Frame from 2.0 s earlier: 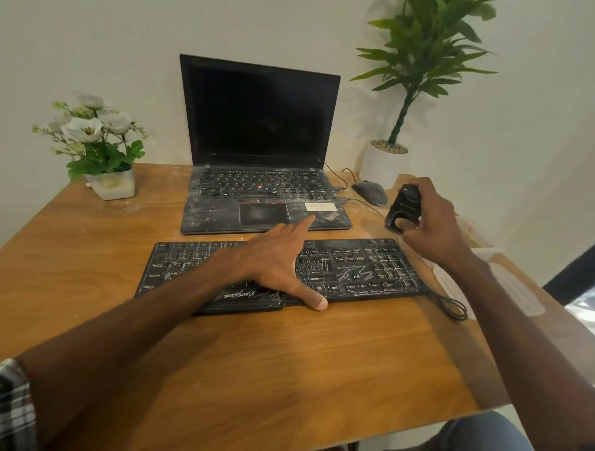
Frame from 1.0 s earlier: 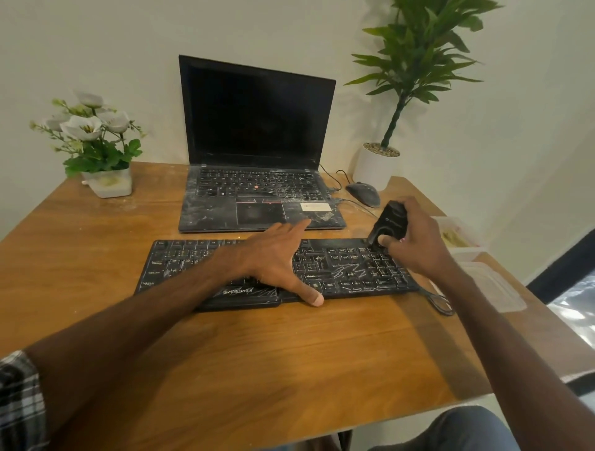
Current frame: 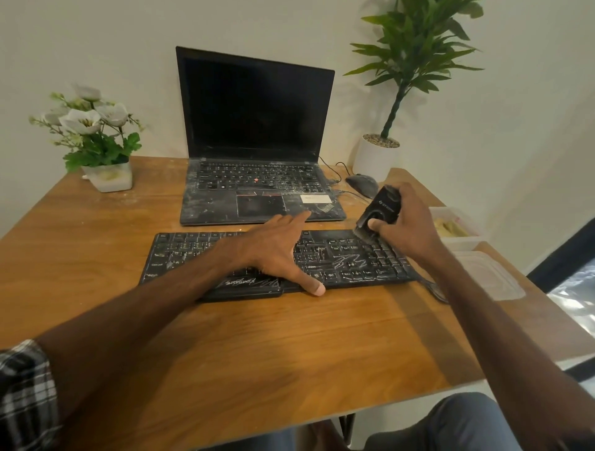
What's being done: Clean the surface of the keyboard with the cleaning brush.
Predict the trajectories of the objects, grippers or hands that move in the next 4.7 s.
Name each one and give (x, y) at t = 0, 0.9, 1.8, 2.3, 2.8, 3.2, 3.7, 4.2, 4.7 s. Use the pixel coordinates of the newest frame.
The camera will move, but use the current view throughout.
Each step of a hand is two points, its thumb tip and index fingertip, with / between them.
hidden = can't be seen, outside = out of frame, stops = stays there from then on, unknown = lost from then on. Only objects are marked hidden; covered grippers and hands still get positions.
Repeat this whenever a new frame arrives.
black cleaning brush: (379, 211) (388, 215) (353, 212) (349, 213) (349, 210) (344, 215) (338, 215) (333, 214) (330, 215)
left hand: (319, 294)/(310, 210) (320, 294)/(311, 211) (320, 293)/(310, 212) (319, 293)/(309, 212) (319, 293)/(309, 212) (320, 293)/(308, 212) (321, 293)/(309, 213) (318, 295)/(307, 211) (247, 303)/(246, 221)
right hand: (372, 223)/(387, 193) (381, 229)/(394, 197) (344, 224)/(357, 188) (339, 225)/(354, 187) (338, 224)/(355, 185) (333, 231)/(344, 190) (327, 229)/(340, 192) (325, 229)/(335, 190) (321, 231)/(330, 193)

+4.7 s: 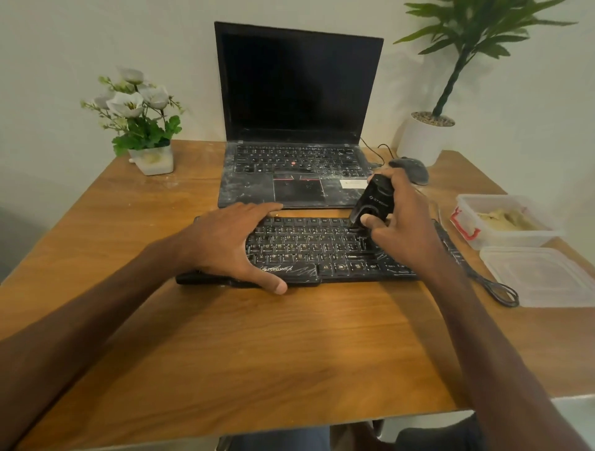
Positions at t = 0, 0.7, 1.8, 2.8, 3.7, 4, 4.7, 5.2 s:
black cleaning brush: (374, 201) (367, 193) (329, 204) (316, 193) (303, 184) (287, 206) (292, 201) (269, 202)
left hand: (284, 290)/(284, 205) (285, 288)/(280, 202) (285, 287)/(278, 203) (286, 288)/(280, 206) (285, 287)/(271, 187) (287, 287)/(270, 183) (216, 290)/(222, 192) (216, 288)/(217, 187)
right hand: (362, 218)/(375, 177) (356, 206)/(376, 166) (320, 222)/(326, 179) (305, 205)/(322, 164) (292, 196)/(311, 158) (281, 223)/(281, 182) (284, 220)/(285, 176) (260, 222)/(260, 178)

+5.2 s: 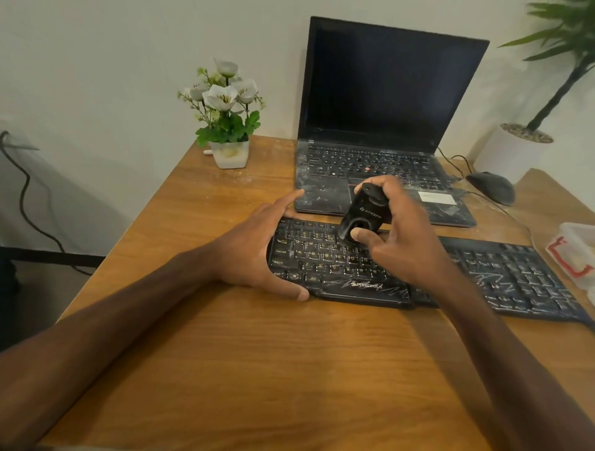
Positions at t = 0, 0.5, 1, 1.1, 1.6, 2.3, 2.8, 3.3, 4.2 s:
black cleaning brush: (363, 213) (346, 202) (337, 210) (325, 211) (343, 186) (285, 204) (306, 204) (295, 203) (295, 190)
left hand: (306, 298)/(305, 190) (304, 296)/(306, 190) (306, 294)/(306, 191) (306, 294)/(305, 190) (291, 297)/(297, 186) (282, 290)/(289, 182) (278, 288)/(287, 181) (279, 288)/(287, 179) (277, 286)/(289, 187)
right hand: (350, 232)/(357, 186) (332, 218)/(349, 176) (324, 232)/(330, 186) (314, 233)/(319, 187) (325, 203)/(345, 160) (274, 220)/(286, 178) (293, 224)/(301, 178) (283, 219)/(296, 175) (289, 212)/(283, 163)

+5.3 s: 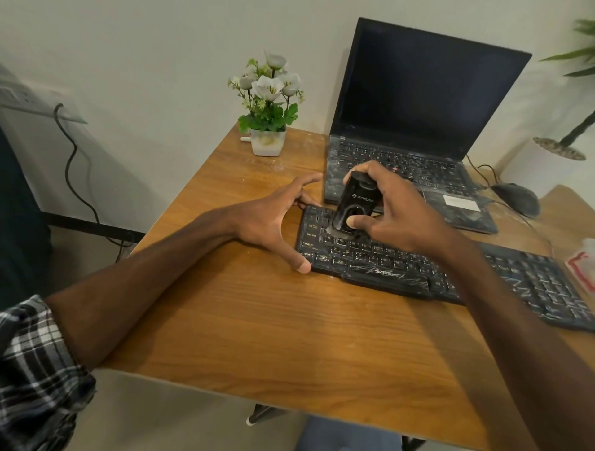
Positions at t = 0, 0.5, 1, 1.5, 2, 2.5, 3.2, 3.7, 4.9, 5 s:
black cleaning brush: (354, 205) (378, 195) (398, 213) (405, 210) (430, 215) (416, 213) (434, 223) (432, 213) (492, 235) (499, 225)
left hand: (308, 268)/(326, 180) (306, 270)/(326, 180) (306, 269)/(325, 180) (305, 270)/(326, 181) (305, 270)/(327, 193) (360, 288)/(371, 202) (396, 297)/(399, 216) stops
right hand: (348, 221)/(348, 179) (374, 214)/(365, 171) (390, 230)/(391, 189) (395, 231)/(394, 189) (419, 235)/(419, 191) (405, 231)/(407, 189) (420, 243)/(427, 197) (421, 235)/(425, 186) (487, 254)/(477, 211) (492, 247)/(486, 203)

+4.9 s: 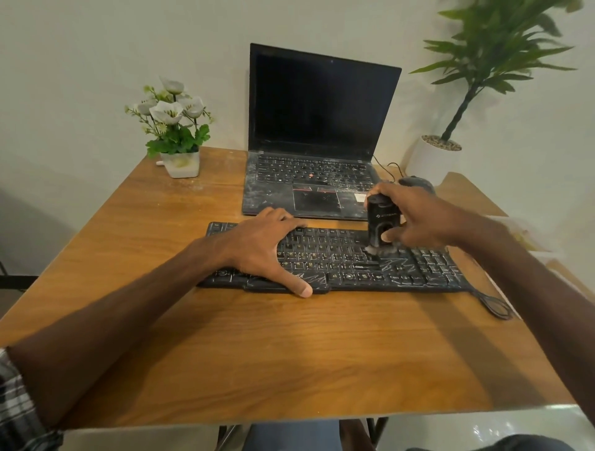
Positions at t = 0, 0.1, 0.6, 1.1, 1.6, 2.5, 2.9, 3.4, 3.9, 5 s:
black cleaning brush: (383, 222) (385, 213) (389, 216) (393, 214) (399, 226) (437, 229) (434, 227) (433, 227) (463, 229) (470, 235)
left hand: (306, 291)/(306, 220) (305, 291)/(307, 220) (305, 292)/(309, 219) (334, 295)/(330, 215) (373, 293)/(363, 228) stops
right hand: (382, 240)/(369, 203) (384, 233)/(371, 196) (388, 237)/(375, 198) (390, 232)/(385, 194) (394, 243)/(387, 207) (436, 249)/(429, 215) (433, 243)/(427, 208) (431, 245)/(425, 208) (458, 248)/(462, 216) (460, 250)/(479, 217)

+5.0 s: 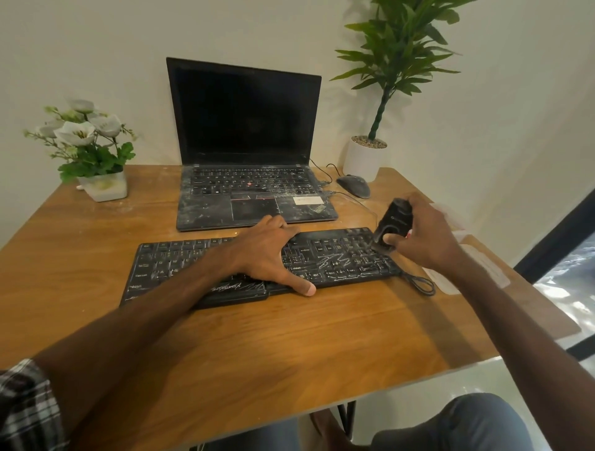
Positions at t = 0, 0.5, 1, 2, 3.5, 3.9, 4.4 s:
black cleaning brush: (392, 224) (372, 229) (378, 225) (356, 235) (337, 229) (336, 228) (329, 239)
right hand: (385, 239)/(397, 207) (361, 245)/(374, 214) (366, 240)/(384, 211) (345, 248)/(361, 216) (326, 245)/(334, 208) (328, 249)/(331, 212) (322, 256)/(328, 219)

